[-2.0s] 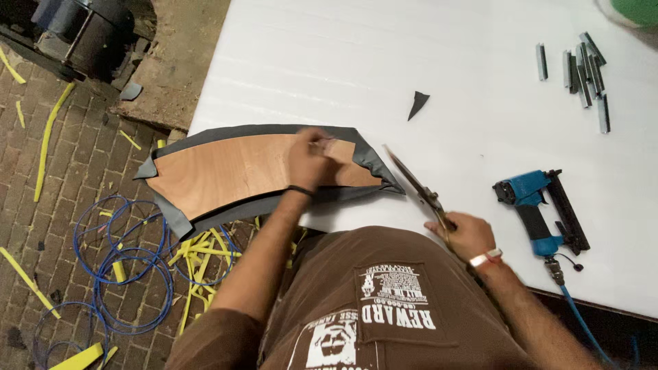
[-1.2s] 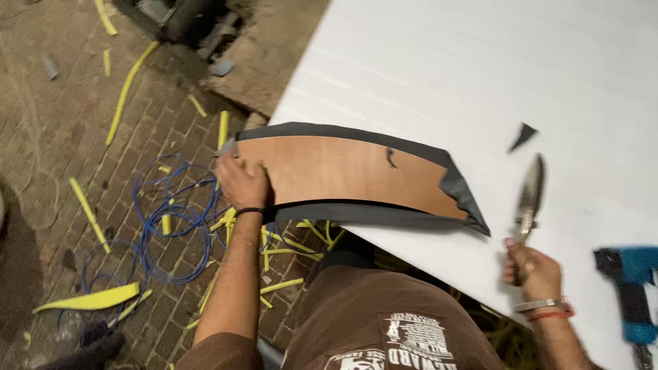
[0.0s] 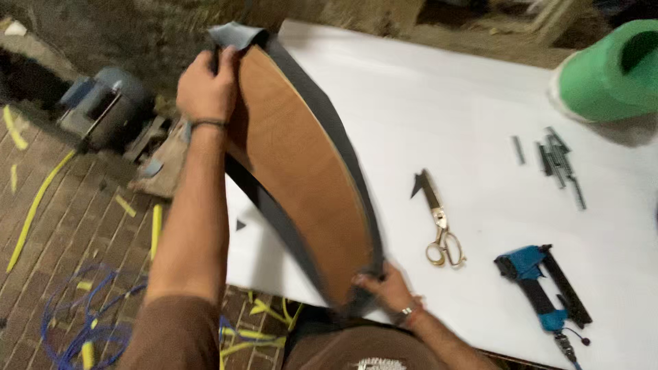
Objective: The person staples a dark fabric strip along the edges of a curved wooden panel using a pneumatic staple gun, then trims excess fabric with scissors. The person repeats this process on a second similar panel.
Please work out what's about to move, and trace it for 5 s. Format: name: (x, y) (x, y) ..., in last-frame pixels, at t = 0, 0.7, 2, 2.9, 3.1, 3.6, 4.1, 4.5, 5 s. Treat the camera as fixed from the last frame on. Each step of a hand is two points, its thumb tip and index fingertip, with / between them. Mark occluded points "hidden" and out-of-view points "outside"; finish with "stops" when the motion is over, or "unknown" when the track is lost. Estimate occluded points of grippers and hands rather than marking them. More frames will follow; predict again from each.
curved wooden panel with dark gray fabric: (303, 170) (296, 246) (301, 254) (298, 256) (296, 256) (294, 257) (294, 257) (299, 257) (314, 264)
brass-handled scissors: (439, 219) (447, 219) (458, 204) stops
blue pneumatic staple gun: (540, 286) (540, 286) (540, 286) (540, 286) (546, 290) (442, 269) (443, 265) (507, 293) (504, 306)
left hand: (231, 53)/(215, 73) (408, 232)/(390, 232) (410, 253)/(398, 225) (409, 252)/(405, 234) (407, 246)/(406, 233) (407, 243)/(409, 227) (408, 240)/(408, 222) (403, 238)/(401, 236) (415, 251)/(415, 249)
right hand: (356, 277)/(360, 264) (433, 252)/(444, 231) (406, 276)/(403, 286) (502, 287)/(521, 280) (500, 295)/(556, 282) (429, 282)/(445, 292) (430, 279)/(445, 288) (479, 303)/(506, 281) (410, 261)/(411, 255)

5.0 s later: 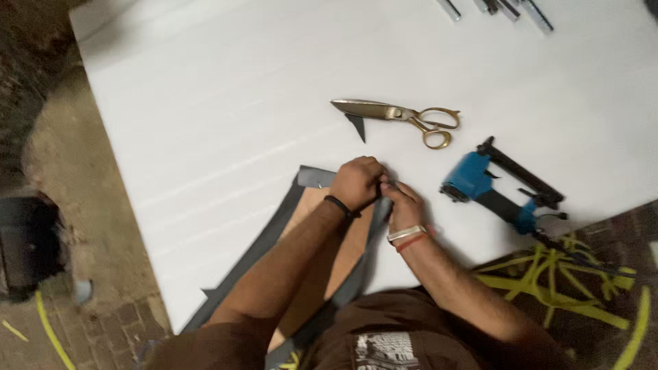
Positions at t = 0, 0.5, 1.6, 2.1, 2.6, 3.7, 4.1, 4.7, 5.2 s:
curved wooden panel with dark gray fabric: (293, 262) (277, 267) (265, 276) (296, 264) (276, 249) (290, 252) (287, 259) (292, 259) (292, 266)
blue pneumatic staple gun: (499, 187) (499, 187) (424, 193) (426, 198) (353, 168) (374, 139) (372, 153) (363, 158) (391, 160)
left hand: (384, 179)/(383, 177) (375, 204)/(385, 188) (379, 200)/(382, 187) (332, 195)/(322, 172) (284, 122)/(294, 128) (298, 168)/(312, 144) (296, 175)/(312, 150) (296, 183)/(302, 151) (303, 178)/(309, 144)
right hand: (387, 187)/(384, 178) (388, 197)/(384, 181) (411, 191)/(419, 198) (409, 202)/(414, 202) (348, 183)/(350, 178) (367, 150)/(358, 149) (365, 162)/(353, 162) (357, 172)/(347, 172) (378, 179)/(384, 170)

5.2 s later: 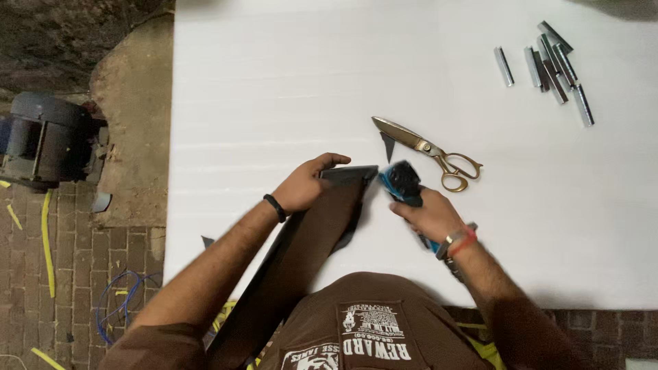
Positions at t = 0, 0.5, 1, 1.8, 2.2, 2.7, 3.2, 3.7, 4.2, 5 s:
curved wooden panel with dark gray fabric: (293, 257) (301, 263) (298, 252) (312, 254) (314, 254) (313, 253) (312, 254) (249, 168) (275, 204) (263, 210)
blue pneumatic staple gun: (411, 197) (427, 225) (427, 225) (427, 225) (421, 211) (390, 196) (394, 205) (445, 235) (445, 246) (445, 246)
left hand: (330, 185)/(345, 158) (335, 174)/(360, 163) (332, 172)/(353, 164) (346, 189)/(355, 160) (347, 188)/(354, 151) (348, 188)/(354, 148) (344, 192)/(344, 151) (165, 73)/(166, 84) (194, 234)/(198, 219) (235, 169)/(236, 188)
right hand: (393, 209)/(402, 203) (340, 205)/(360, 175) (334, 188)/(340, 184) (358, 215)/(359, 211) (410, 229)/(433, 202) (390, 213)/(399, 203) (384, 219)/(399, 215) (416, 244)/(426, 220) (385, 209)/(388, 196) (340, 142)/(343, 108)

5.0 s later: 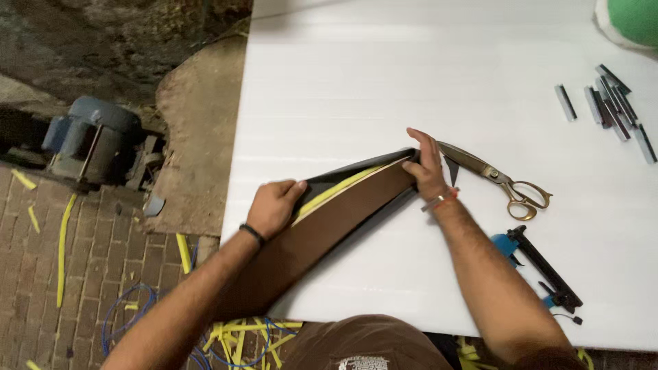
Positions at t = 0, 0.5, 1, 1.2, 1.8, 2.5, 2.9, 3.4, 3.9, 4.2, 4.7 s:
curved wooden panel with dark gray fabric: (324, 226) (334, 240) (332, 238) (336, 238) (333, 251) (336, 248) (331, 250) (333, 219) (349, 219) (340, 221) (340, 222)
blue pneumatic staple gun: (533, 269) (533, 269) (533, 269) (533, 269) (533, 269) (464, 225) (427, 188) (433, 194) (414, 195) (414, 168) (427, 144)
left hand: (306, 183)/(300, 202) (371, 159)/(395, 164) (382, 166)/(389, 167) (389, 173)/(389, 167) (386, 179)/(381, 171) (386, 178)/(377, 168) (382, 186)/(376, 172) (393, 129)/(378, 112) (377, 149)/(385, 134) (370, 168)/(374, 135) (370, 171)/(378, 133)
right hand: (404, 165)/(408, 132) (379, 172)/(411, 157) (377, 181)/(397, 167) (386, 188)/(395, 170) (429, 217)/(434, 213) (453, 232)/(456, 231) (414, 198)/(416, 202) (417, 204)/(423, 207) (404, 217)/(414, 220) (407, 189)/(420, 188) (418, 164)/(427, 167)

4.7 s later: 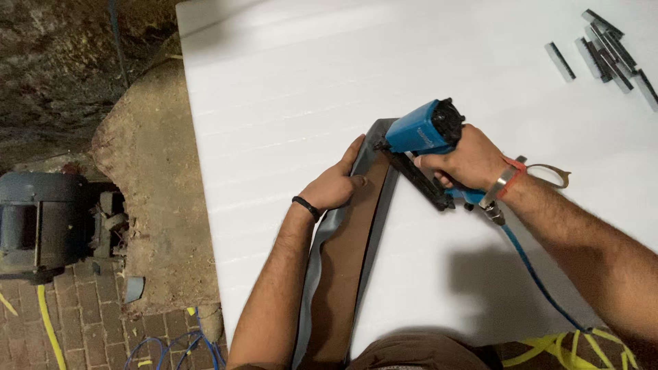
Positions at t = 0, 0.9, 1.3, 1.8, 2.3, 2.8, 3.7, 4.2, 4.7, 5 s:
curved wooden panel with dark gray fabric: (344, 247) (346, 256) (345, 255) (343, 261) (346, 268) (345, 258) (351, 264) (346, 258) stops
blue pneumatic staple gun: (430, 149) (398, 222) (426, 192) (407, 203) (399, 239) (404, 236) (392, 275) (395, 296) (395, 300) (384, 324)
left hand: (364, 182)/(362, 135) (336, 204)/(342, 174) (351, 214)/(341, 166) (357, 217)/(344, 162) (329, 240)/(336, 192) (343, 246)/(329, 197) (352, 277)/(328, 210) (334, 301)/(317, 249) (336, 303)/(318, 247) (333, 310)/(318, 250)
right hand: (418, 165)/(428, 167) (400, 245)/(413, 243) (408, 207)/(416, 190) (401, 219)/(413, 206) (400, 260)/(411, 245) (400, 252)/(410, 231) (392, 284)/(401, 265) (396, 304)/(401, 284) (391, 304)/(402, 289) (385, 324)/(393, 308)

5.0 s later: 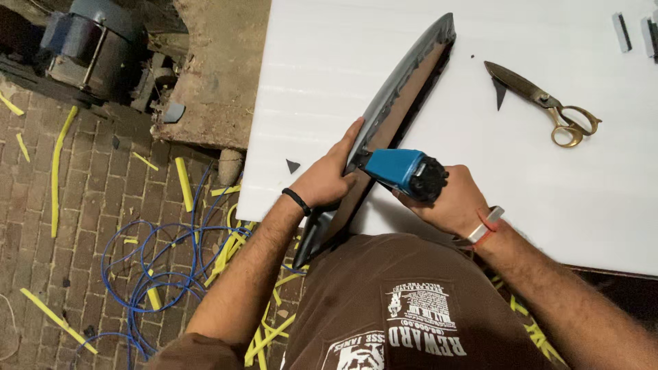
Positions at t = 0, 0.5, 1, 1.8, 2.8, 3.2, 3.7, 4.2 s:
curved wooden panel with dark gray fabric: (380, 136) (376, 143) (367, 131) (356, 130) (365, 138) (360, 133) (358, 133) (365, 142)
blue pneumatic staple gun: (405, 177) (383, 212) (375, 190) (363, 206) (354, 232) (367, 231) (387, 203) (510, 164)
left hand: (353, 179)/(360, 117) (314, 175)/(333, 156) (322, 191)/(314, 148) (313, 212)/(303, 175) (324, 245)/(315, 202) (322, 242)/(309, 201) (313, 230)/(301, 191) (289, 245)/(297, 213)
right hand: (399, 195)/(409, 188) (389, 227)/(389, 212) (372, 211)/(377, 203) (361, 225)/(359, 207) (362, 248)/(350, 225) (373, 248)/(364, 226) (393, 223)/(397, 211) (488, 186)/(512, 152)

